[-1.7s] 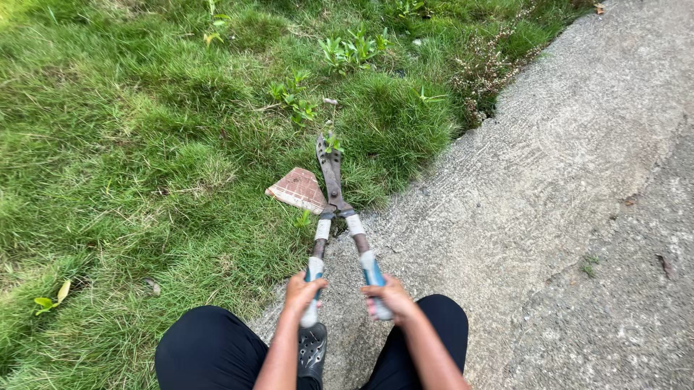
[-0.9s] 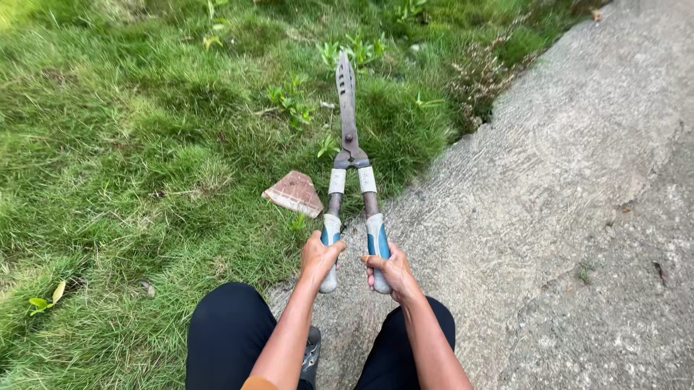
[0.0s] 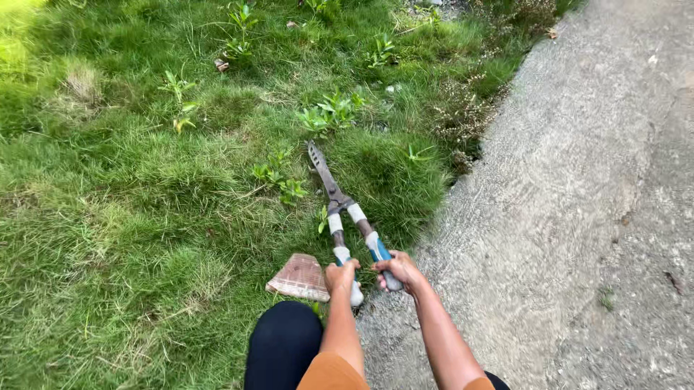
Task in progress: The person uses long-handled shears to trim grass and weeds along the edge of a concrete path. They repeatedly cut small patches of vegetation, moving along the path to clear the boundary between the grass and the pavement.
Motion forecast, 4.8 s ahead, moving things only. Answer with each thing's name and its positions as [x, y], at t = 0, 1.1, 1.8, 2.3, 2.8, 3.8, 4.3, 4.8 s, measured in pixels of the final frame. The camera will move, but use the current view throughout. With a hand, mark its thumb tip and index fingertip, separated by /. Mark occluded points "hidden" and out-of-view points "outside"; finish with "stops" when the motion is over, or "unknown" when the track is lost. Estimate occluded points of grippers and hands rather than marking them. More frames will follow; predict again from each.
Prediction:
long-handled hedge shears with blue and white grips: [340, 204] [334, 197] [325, 179] [327, 166] [337, 195] [343, 190] [339, 178] [365, 189]
left hand: [357, 264]/[344, 268] [340, 263]/[332, 264] [309, 242]/[300, 242] [325, 227]/[317, 227] [349, 256]/[340, 261] [334, 255]/[318, 252] [342, 237]/[334, 239] [355, 254]/[341, 251]
right hand: [378, 264]/[377, 259] [368, 262]/[369, 255] [370, 231]/[375, 225] [357, 220]/[360, 219] [366, 258]/[371, 253] [380, 254]/[379, 251] [357, 245]/[365, 240] [387, 264]/[392, 259]

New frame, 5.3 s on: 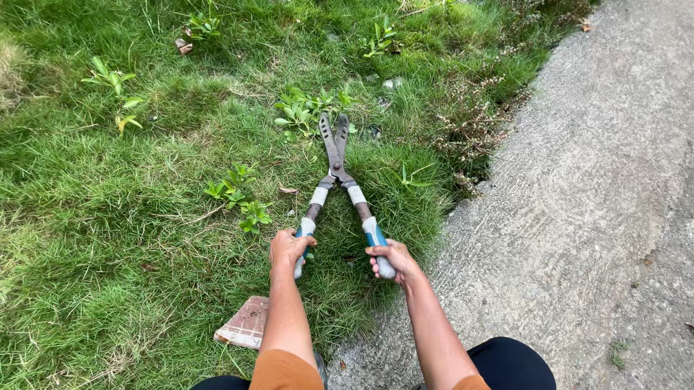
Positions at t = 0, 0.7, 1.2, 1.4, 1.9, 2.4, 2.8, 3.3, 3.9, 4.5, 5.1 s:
long-handled hedge shears with blue and white grips: [337, 178] [353, 170] [351, 177] [354, 172] [340, 163] [374, 151] [382, 144] [372, 125] [364, 130] [365, 131] [367, 141]
left hand: [312, 242]/[301, 236] [350, 234]/[337, 237] [350, 240]/[338, 243] [341, 240]/[327, 240] [356, 231]/[344, 235] [370, 201]/[357, 202] [364, 208]/[348, 207] [355, 178]/[338, 177] [342, 190]/[325, 185] [348, 208]/[331, 199] [357, 220]/[341, 213]
right hand: [371, 250]/[374, 245] [368, 246]/[372, 243] [393, 242]/[396, 236] [399, 238]/[400, 235] [378, 234]/[382, 227] [397, 216]/[393, 216] [410, 220]/[410, 217] [396, 187]/[397, 188] [393, 185]/[391, 186] [407, 196]/[406, 192] [409, 212]/[409, 207]

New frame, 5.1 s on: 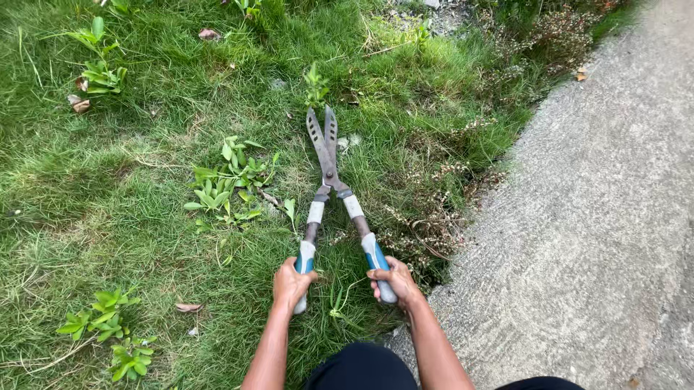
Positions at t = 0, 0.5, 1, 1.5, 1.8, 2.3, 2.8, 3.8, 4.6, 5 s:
long-handled hedge shears with blue and white grips: [331, 186] [324, 172] [336, 171] [315, 160] [281, 147] [253, 169] [204, 169] [203, 157] [213, 153] [209, 203]
left hand: [315, 276]/[300, 263] [298, 255]/[285, 240] [329, 248]/[316, 239] [315, 245]/[300, 239] [294, 239]/[281, 236] [275, 260]/[258, 254] [240, 260]/[222, 259] [250, 234]/[237, 237] [313, 197]/[299, 213] [310, 227]/[306, 252]
right hand: [371, 274]/[373, 264] [368, 248]/[371, 241] [343, 250]/[349, 243] [350, 244]/[356, 234] [341, 224]/[346, 215] [324, 235]/[326, 227] [290, 221]/[290, 215] [283, 208]/[284, 200] [321, 172]/[316, 163] [314, 165]/[310, 156]

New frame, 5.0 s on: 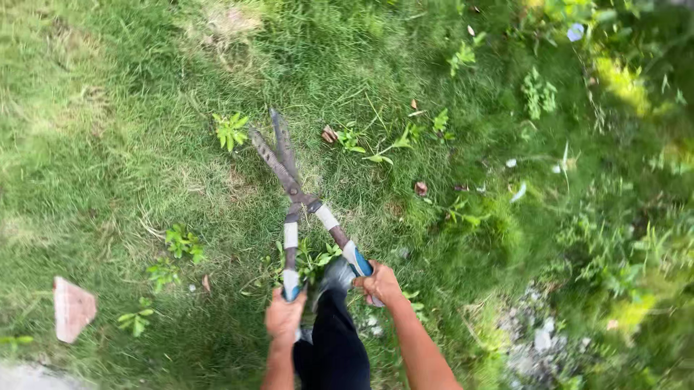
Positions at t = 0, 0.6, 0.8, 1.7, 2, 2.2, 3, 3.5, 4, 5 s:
long-handled hedge shears with blue and white grips: [300, 204] [191, 270] [156, 288] [96, 311] [63, 361] outside outside outside outside outside
left hand: [305, 292]/[285, 291] [210, 366]/[190, 370] [165, 386]/[147, 389] outside outside outside outside outside outside outside
right hand: [355, 284]/[364, 273] [265, 332]/[273, 313] [221, 355]/[231, 338] outside outside outside outside outside outside outside

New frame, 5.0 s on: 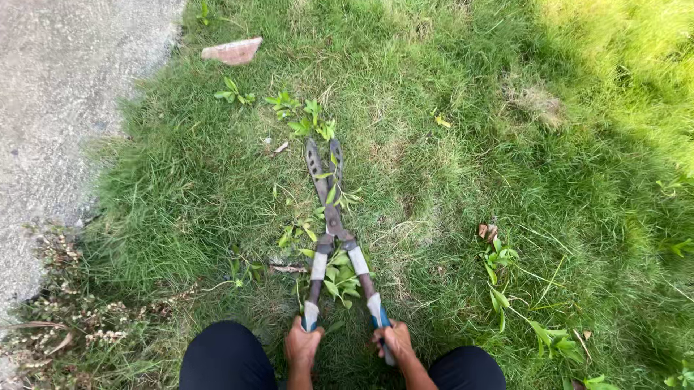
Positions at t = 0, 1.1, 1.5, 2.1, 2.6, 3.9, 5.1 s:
long-handled hedge shears with blue and white grips: [335, 236] [324, 191] [320, 179] [316, 170] [320, 185] [327, 208] [318, 202]
left hand: [320, 332]/[305, 320] [314, 272]/[301, 267] [305, 261]/[296, 255] [306, 249]/[296, 242] [307, 263]/[292, 256] [311, 296]/[300, 290] [293, 287]/[274, 277]
right hand: [375, 334]/[375, 328] [335, 284]/[339, 276] [341, 271]/[342, 265] [327, 257]/[332, 248] [328, 275]/[331, 271] [362, 305]/[364, 296] [360, 296]/[360, 284]

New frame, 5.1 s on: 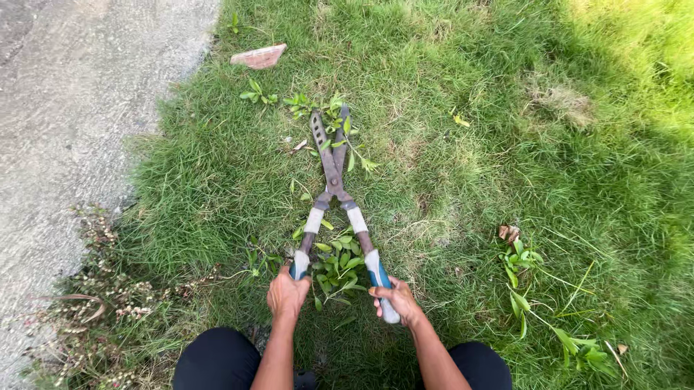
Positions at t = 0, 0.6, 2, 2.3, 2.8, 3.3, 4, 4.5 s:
long-handled hedge shears with blue and white grips: [334, 196] [336, 198] [331, 201] [317, 176] [314, 188] [285, 192] [277, 168] [277, 161]
left hand: [306, 278]/[289, 268] [336, 284]/[321, 278] [318, 284]/[298, 282] [304, 257]/[286, 254] [318, 263]/[303, 265] [299, 268]/[291, 277] [264, 246]/[251, 248] [275, 235]/[262, 238]
right hand: [373, 290]/[373, 280] [358, 293]/[363, 280] [376, 293]/[377, 282] [357, 265]/[359, 259] [332, 278]/[338, 271] [333, 277]/[337, 270] [331, 246]/[333, 239] [303, 244]/[310, 235]

